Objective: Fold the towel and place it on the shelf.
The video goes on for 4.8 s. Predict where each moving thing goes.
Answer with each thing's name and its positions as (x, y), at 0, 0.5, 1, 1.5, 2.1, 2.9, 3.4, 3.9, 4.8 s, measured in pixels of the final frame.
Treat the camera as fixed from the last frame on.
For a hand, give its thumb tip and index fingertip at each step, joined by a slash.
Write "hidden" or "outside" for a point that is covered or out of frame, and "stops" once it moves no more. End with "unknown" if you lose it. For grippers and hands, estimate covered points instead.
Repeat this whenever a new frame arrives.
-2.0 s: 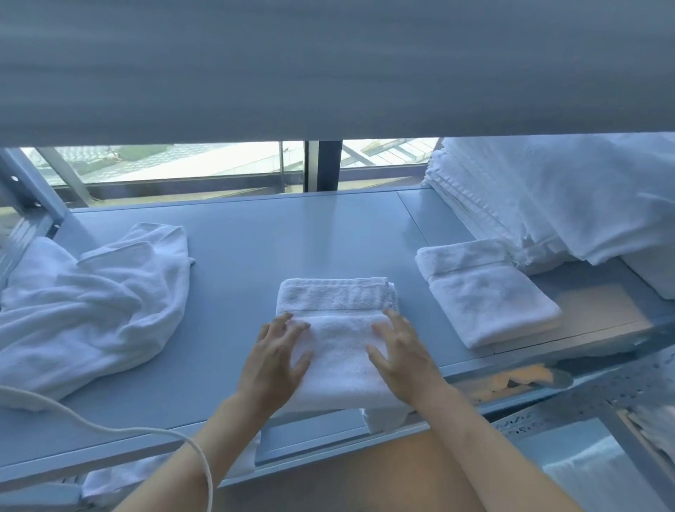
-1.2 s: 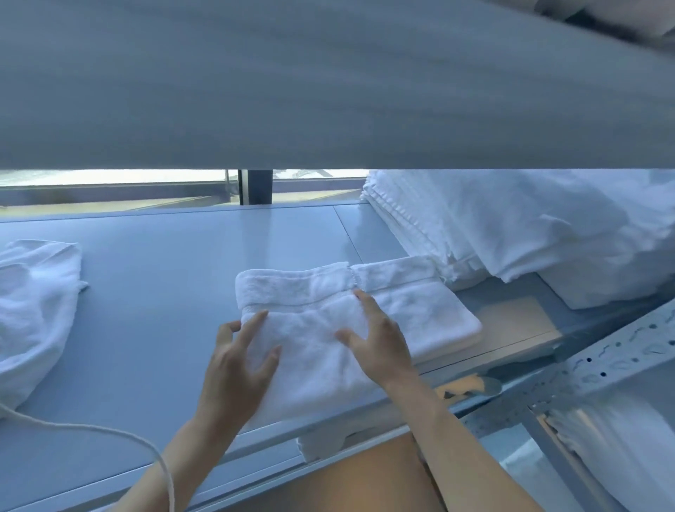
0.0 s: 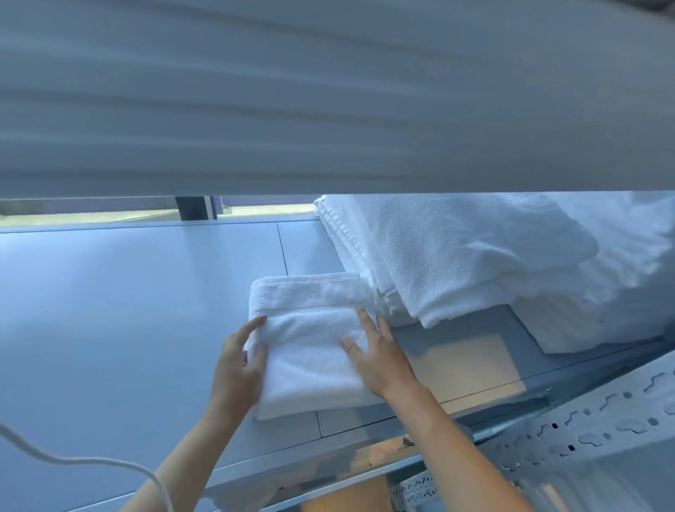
small folded white towel: (313, 343) (307, 339) (318, 322) (337, 317) (344, 316) stops
white terry towel: outside outside outside outside outside outside (51, 370) (32, 450) (100, 412)
left hand: (260, 345)/(268, 320) (260, 335)/(258, 312) (304, 347)/(291, 310) (237, 344)/(229, 308) outside outside outside outside outside
right hand: (344, 337)/(360, 305) (347, 334)/(355, 311) (319, 333)/(321, 300) (268, 330)/(273, 292) outside outside (23, 452)/(65, 406) (20, 407)/(30, 372) (118, 367)/(146, 334)

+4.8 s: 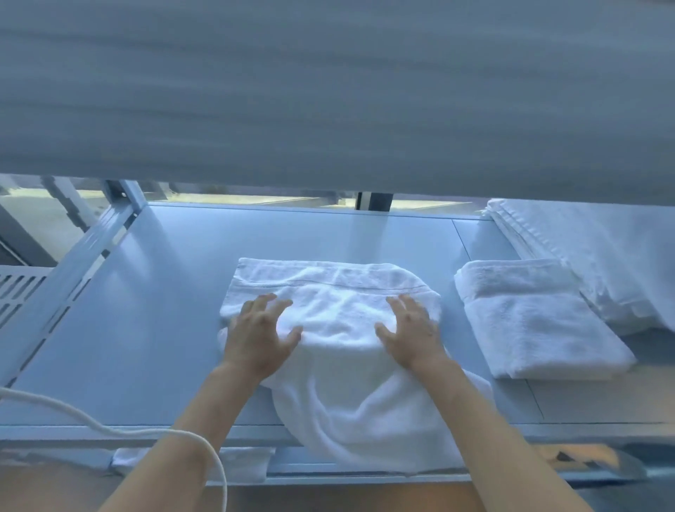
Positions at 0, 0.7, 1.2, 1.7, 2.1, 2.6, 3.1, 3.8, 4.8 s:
white terry towel: (346, 357) (344, 405) (330, 428) (328, 389) (314, 403) (327, 404) (334, 384) (338, 381) (334, 351)
left hand: (299, 327)/(290, 307) (295, 402)/(286, 402) (273, 439)/(256, 435) (282, 351)/(267, 324) (272, 372)/(258, 342) (269, 396)/(257, 361) (290, 323)/(279, 296) (300, 399)/(290, 358) (290, 400)/(287, 364)
right hand: (378, 325)/(388, 303) (399, 390)/(409, 377) (400, 447)/(411, 393) (382, 340)/(391, 311) (375, 397)/(360, 367) (389, 403)/(387, 365) (385, 323)/(386, 296) (401, 402)/(399, 364) (399, 334)/(401, 307)

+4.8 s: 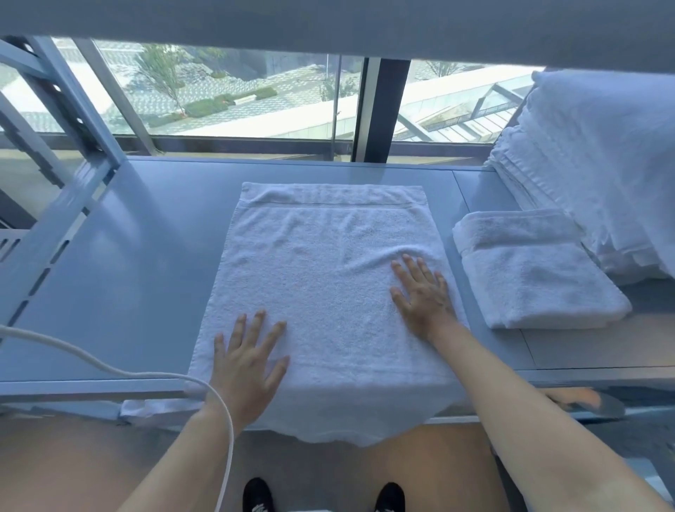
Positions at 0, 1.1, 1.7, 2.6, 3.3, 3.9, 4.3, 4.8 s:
white terry towel: (330, 308) (335, 310) (335, 308) (321, 315) (334, 394) outside outside outside
left hand: (285, 353)/(281, 319) (282, 355)/(277, 318) (332, 385)/(334, 349) (251, 389)/(252, 346) (194, 445)/(197, 449) outside outside outside
right hand: (395, 288)/(397, 262) (423, 351)/(419, 317) (403, 351)/(390, 320) (430, 384)/(429, 338) (487, 430)/(476, 436) outside outside outside

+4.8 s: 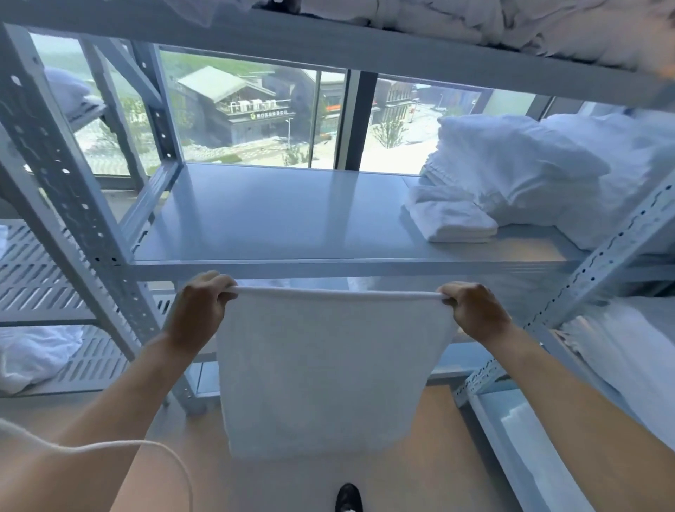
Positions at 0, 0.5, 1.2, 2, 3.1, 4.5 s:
white terry towel: (327, 364) (348, 276) (324, 256) (325, 260) (330, 243) (331, 227)
left hand: (230, 298)/(230, 295) (258, 253)/(262, 251) (250, 219)/(257, 217) (336, 251)/(330, 239) (317, 236)/(315, 226) (301, 222)/(300, 210)
right hand: (454, 301)/(446, 304) (434, 250)/(430, 251) (406, 226)/(398, 221) (394, 240)/(388, 229) (350, 220)/(350, 210) (366, 228)/(366, 216)

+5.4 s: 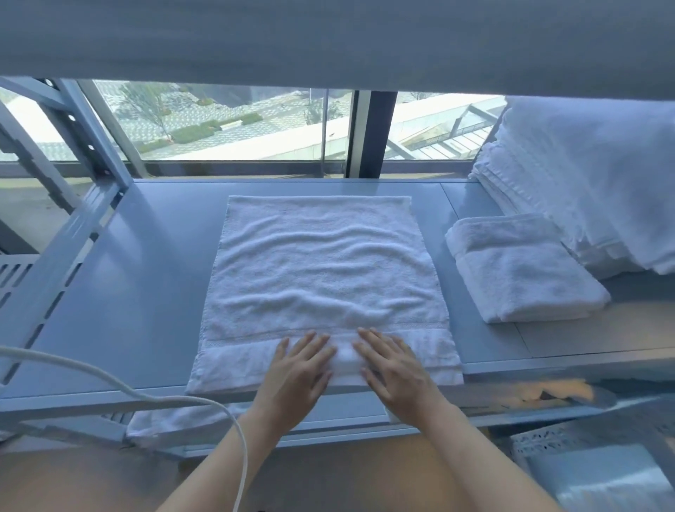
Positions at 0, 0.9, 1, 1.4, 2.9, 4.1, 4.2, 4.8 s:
white terry towel: (327, 292) (324, 292) (324, 293) (328, 290) (329, 318) (333, 340) (333, 341) (334, 349)
left hand: (330, 371)/(335, 345) (390, 368)/(393, 349) (388, 365)/(390, 347) (321, 370)/(339, 353) (289, 338)/(285, 307) (271, 359)/(258, 326) (291, 351)/(278, 318) (300, 380)/(291, 342)
right hand: (363, 368)/(355, 340) (427, 357)/(415, 336) (417, 362)/(408, 345) (461, 352)/(443, 335) (379, 360)/(379, 320) (409, 345)/(411, 323) (381, 338)/(379, 308) (379, 363)/(378, 327)

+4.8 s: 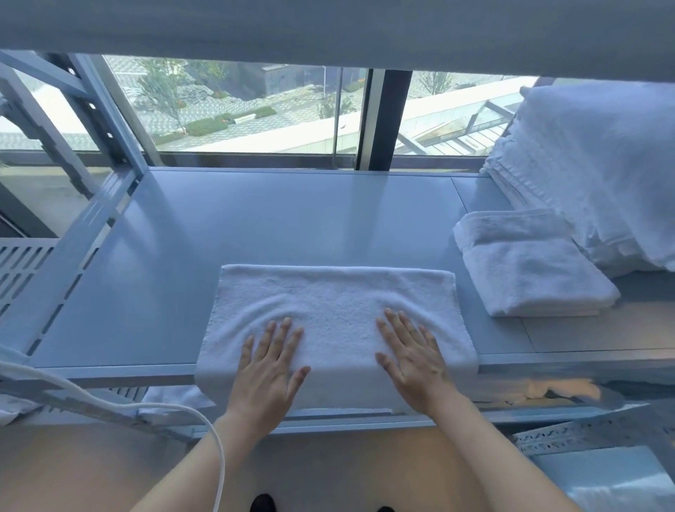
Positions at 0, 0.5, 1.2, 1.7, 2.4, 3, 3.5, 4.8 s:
white terry towel: (337, 336) (338, 338) (350, 350) (303, 442) (312, 495) (351, 358) (334, 322) (316, 317)
left hand: (303, 363)/(296, 327) (308, 382)/(296, 337) (274, 378)/(294, 357) (123, 502)/(159, 469) (152, 481)/(157, 472) (208, 332)/(231, 306) (284, 332)/(293, 315) (308, 378)/(310, 337)
right hand: (381, 351)/(382, 316) (388, 384)/(384, 328) (432, 378)/(409, 340) (457, 431)/(419, 417) (483, 449)/(466, 439) (462, 300)/(452, 298) (396, 317)/(384, 299) (344, 391)/(337, 336)

